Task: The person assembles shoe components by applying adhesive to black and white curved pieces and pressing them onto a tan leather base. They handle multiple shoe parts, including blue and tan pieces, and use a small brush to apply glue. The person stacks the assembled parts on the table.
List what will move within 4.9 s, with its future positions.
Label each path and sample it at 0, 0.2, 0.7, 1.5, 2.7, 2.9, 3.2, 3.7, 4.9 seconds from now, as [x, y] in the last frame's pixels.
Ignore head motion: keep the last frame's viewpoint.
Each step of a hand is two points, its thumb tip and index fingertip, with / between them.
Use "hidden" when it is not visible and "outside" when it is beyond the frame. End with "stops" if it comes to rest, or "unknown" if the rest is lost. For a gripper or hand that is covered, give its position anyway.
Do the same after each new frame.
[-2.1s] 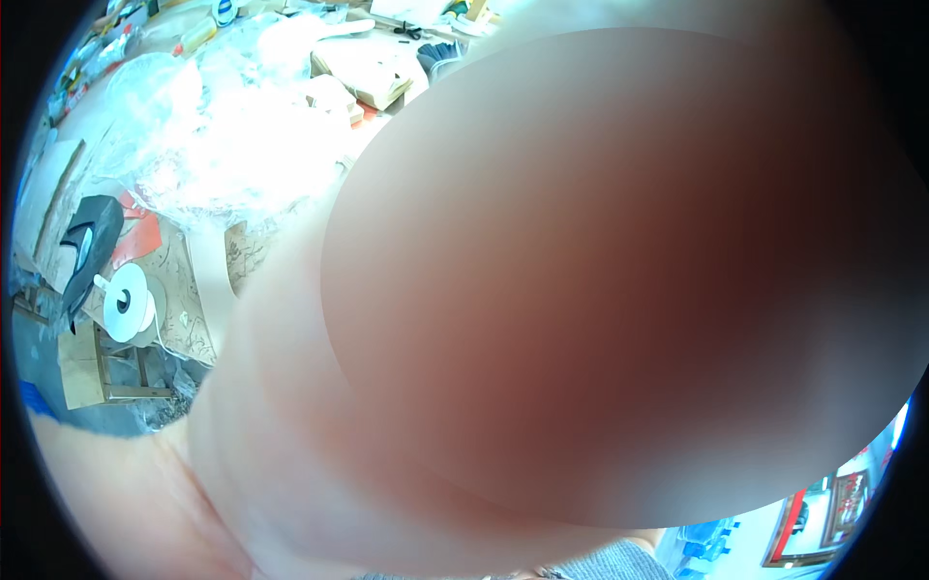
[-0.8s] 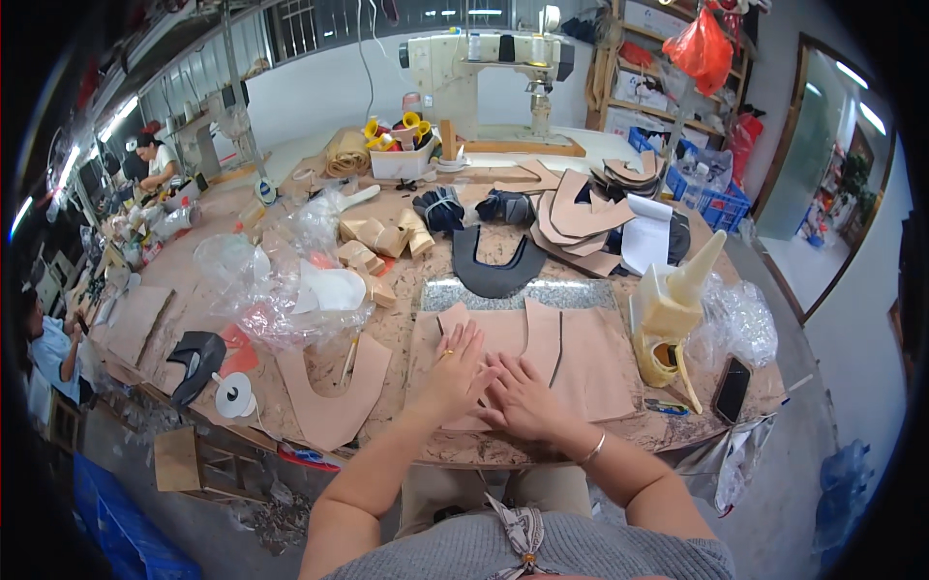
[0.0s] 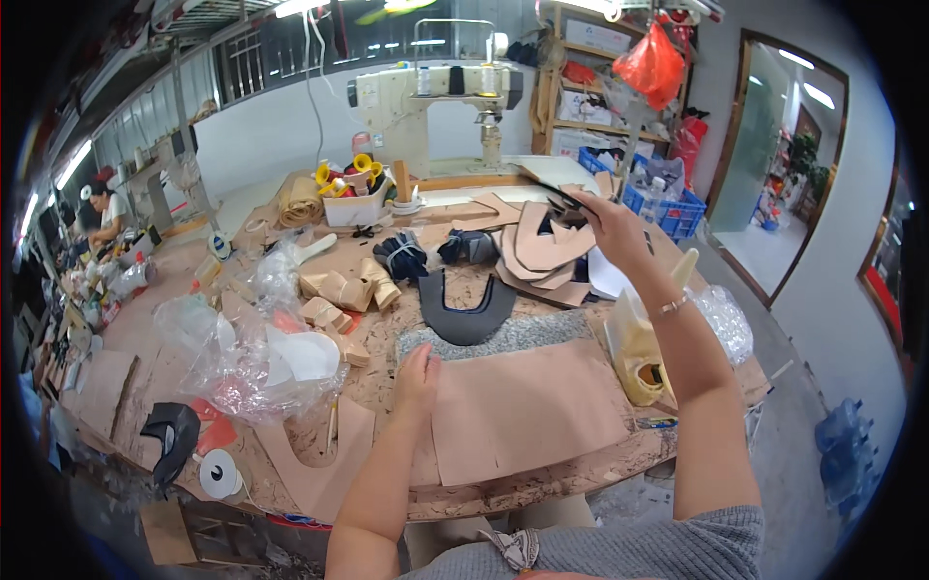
tan-lined black shoe upper: [563, 193] [552, 233] [550, 249] stops
black U-shaped shoe upper: [466, 323] [466, 323] [448, 316] [499, 445] stops
yellow-handled glue brush: [671, 392] [671, 392] [671, 392] [663, 380] [667, 374] [677, 322] [523, 423] [477, 422] [536, 419]
left hand: [437, 358]/[428, 346] [442, 363]/[434, 349] [417, 352]/[413, 337] [524, 460]/[506, 421] [512, 439]/[501, 404] [461, 403]/[459, 383] [445, 408]/[447, 399] [442, 409]/[440, 402] [491, 384]/[505, 370]
right hand: [582, 217]/[575, 201] [530, 271]/[516, 243] [500, 321]/[485, 304] [662, 397]/[668, 377] [674, 374]/[669, 388] [679, 333]/[669, 340] [538, 423]/[537, 413] [498, 414]/[500, 411] [553, 414]/[552, 410]

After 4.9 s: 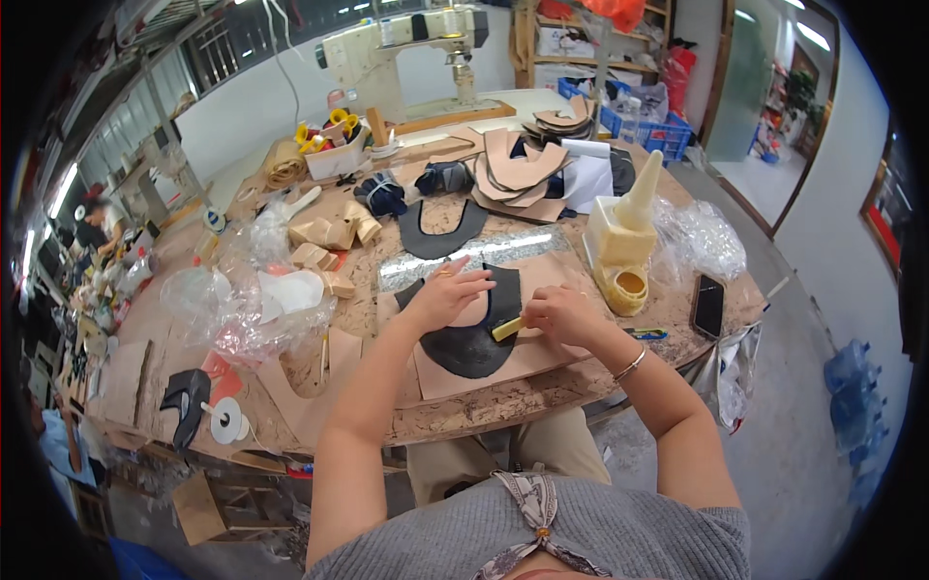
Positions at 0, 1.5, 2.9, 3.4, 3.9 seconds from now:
yellow-handled glue brush: [511, 328] [447, 337] [655, 281] [657, 303] [657, 303]
left hand: [472, 302]/[485, 287] [489, 306]/[501, 294] [475, 284]/[481, 274] [369, 292]/[362, 276] [299, 314]/[302, 305]
right hand: [535, 327]/[534, 323] [482, 338]/[479, 334] [661, 297]/[658, 290] [670, 312]/[674, 304] [396, 326]/[389, 312]

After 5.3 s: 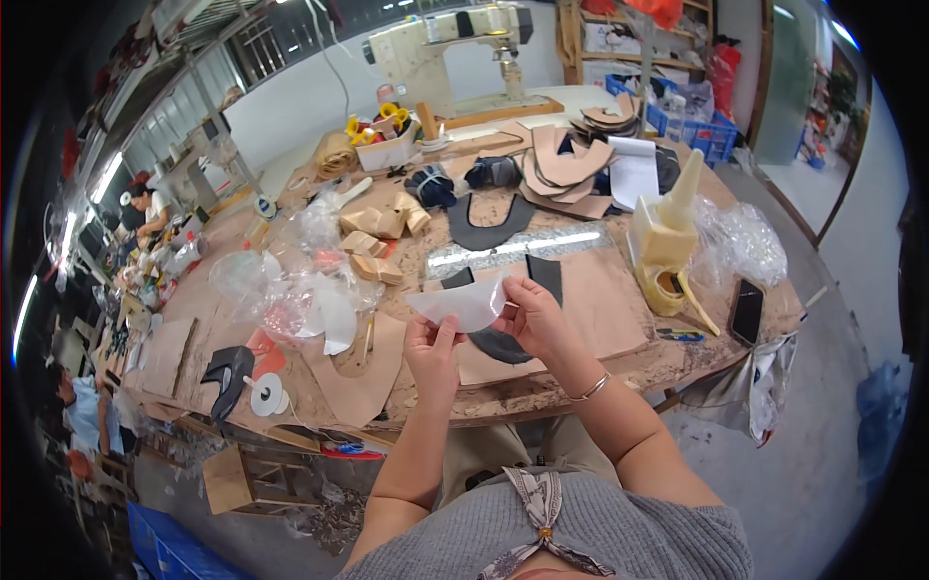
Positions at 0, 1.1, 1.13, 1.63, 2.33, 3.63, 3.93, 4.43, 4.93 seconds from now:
yellow-handled glue brush: [697, 304] [697, 304] [697, 304] [697, 304] [697, 304] [679, 305] [591, 314] [553, 313] [530, 324]
white crescent toe stiffener: [460, 304] [511, 335] [512, 336] [520, 338] [525, 331] stops
left hand: [448, 315]/[443, 308] [492, 334]/[477, 313] [492, 334]/[477, 313] [514, 353]/[496, 317] [540, 383]/[503, 334] [514, 297]/[524, 280] [543, 298]/[554, 287] stops
right hand: [511, 278]/[502, 281] [534, 315]/[538, 296] [534, 314]/[539, 295] [537, 322]/[543, 292] [539, 347]/[542, 322] [691, 315]/[690, 322] [614, 326]/[613, 329] [580, 337]/[584, 327] [562, 340]/[564, 330]

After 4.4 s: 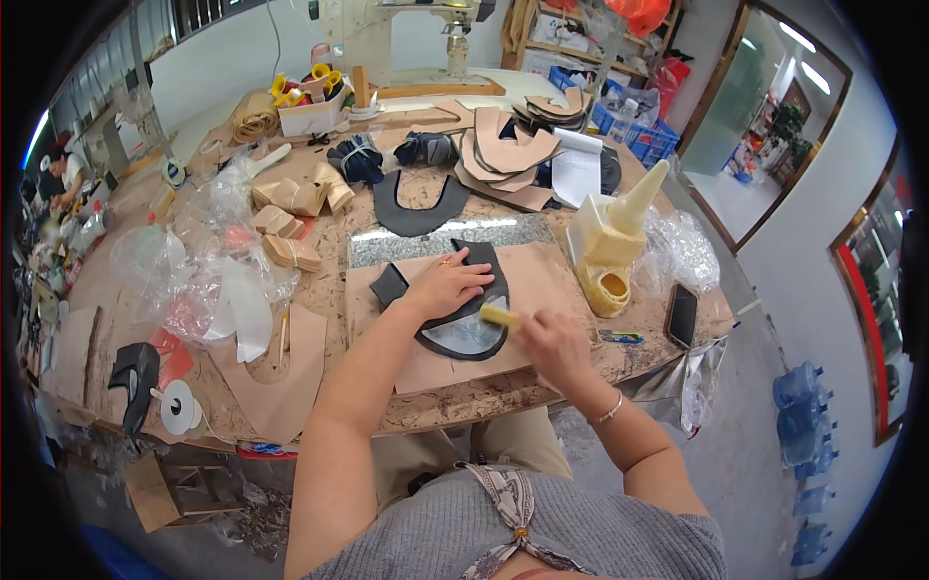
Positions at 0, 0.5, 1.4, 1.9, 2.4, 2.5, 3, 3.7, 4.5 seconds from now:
yellow-handled glue brush: [504, 316] [480, 327] [486, 342] [477, 349] [471, 345] [466, 344] [513, 303] [628, 295] [637, 308]
left hand: [479, 292]/[490, 280] [476, 293]/[485, 280] [475, 294]/[483, 280] [473, 294]/[480, 280] [472, 294]/[480, 280] [472, 293]/[478, 280] [472, 294]/[479, 281] [460, 301]/[469, 289] [262, 377]/[263, 376]
right hand: [521, 337]/[526, 327] [502, 340]/[505, 330] [514, 342]/[512, 336] [504, 348]/[504, 341] [501, 347]/[499, 339] [497, 346]/[494, 340] [537, 313]/[540, 308] [634, 313]/[639, 311] [340, 437]/[322, 407]

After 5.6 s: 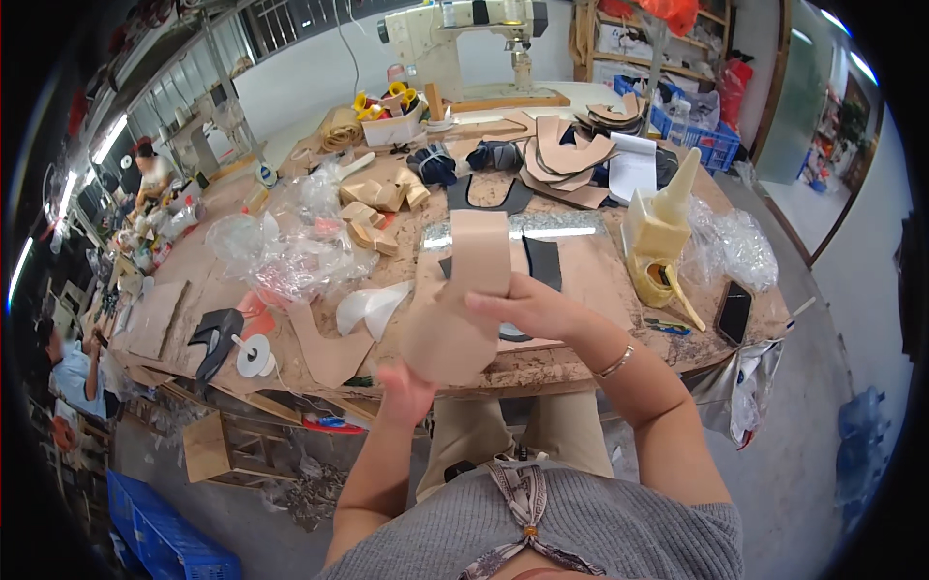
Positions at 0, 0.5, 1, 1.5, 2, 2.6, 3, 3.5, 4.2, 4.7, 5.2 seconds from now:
tan U-shaped leather lining: [454, 322] [509, 294] [515, 306] [514, 301] [506, 298] [509, 299] [507, 294] [507, 294] [507, 294] [507, 294] [500, 102]
left hand: [428, 346]/[424, 316] [481, 294]/[473, 287] [484, 314]/[472, 305] [488, 319]/[475, 309] [457, 263]/[450, 231] [462, 265]/[456, 238] [501, 277]/[478, 242] [562, 364]/[546, 302] [565, 366]/[549, 305] [542, 356]/[545, 322] [485, 117]/[486, 104]
right hand: [473, 288]/[455, 281] [542, 274]/[546, 254] [544, 297]/[557, 260] [541, 302]/[551, 257] [505, 338]/[487, 316] [503, 337]/[487, 318] [502, 337]/[485, 317] [536, 321]/[539, 291] [463, 311]/[463, 270] [456, 265]/[463, 233] [551, 251]/[556, 238]

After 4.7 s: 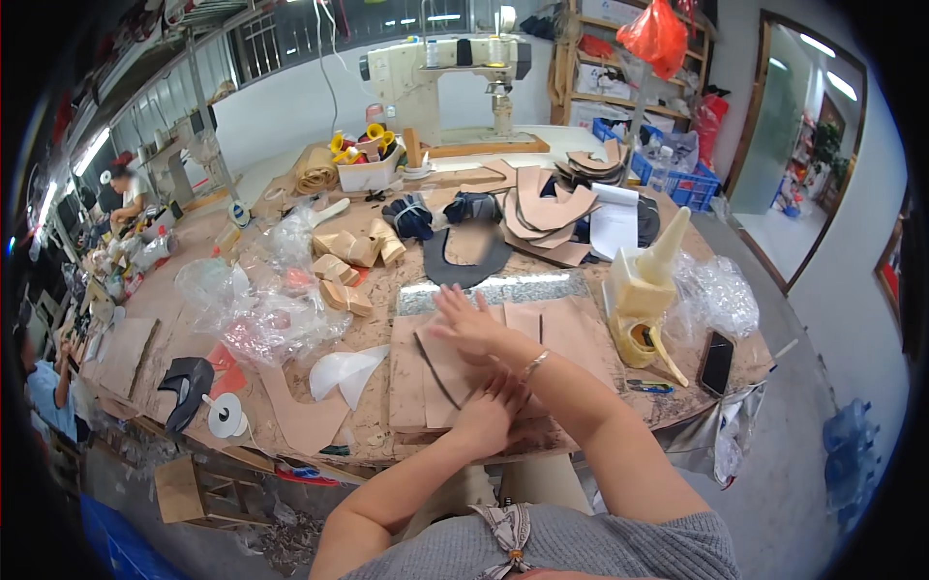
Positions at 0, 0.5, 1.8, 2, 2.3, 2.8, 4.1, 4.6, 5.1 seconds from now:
black U-shaped shoe upper: [464, 273] [464, 273] [496, 375] stops
yellow-handled glue brush: [666, 357] [666, 357] [666, 357] [666, 357] [666, 357] [666, 357] [666, 357] [661, 347] [650, 337]
tan U-shaped leather lining: [480, 368] [483, 159] [571, 204] stops
white crescent toe stiffener: [331, 370] [331, 370] [331, 370] [331, 370] [334, 368] [338, 374] [475, 390] [365, 362] [407, 341]
white crescent toe stiffener: [360, 373] [360, 373] [360, 373] [360, 373] [362, 370] [374, 364] [409, 391] stops
left hand: [523, 422]/[525, 389] [467, 175]/[469, 161] [528, 408]/[507, 369] [408, 385]/[393, 363] [327, 376]/[311, 362] [323, 385]/[316, 372] [469, 398]/[472, 390] [351, 375]/[356, 364] [382, 348]/[395, 343]
right hand: [433, 329]/[440, 294] [530, 311]/[535, 298] [523, 325]/[524, 307] [537, 351]/[538, 337] [456, 417]/[450, 400] [382, 382]/[376, 368] [492, 402]/[491, 396] [663, 359]/[665, 347] [662, 346]/[661, 348]

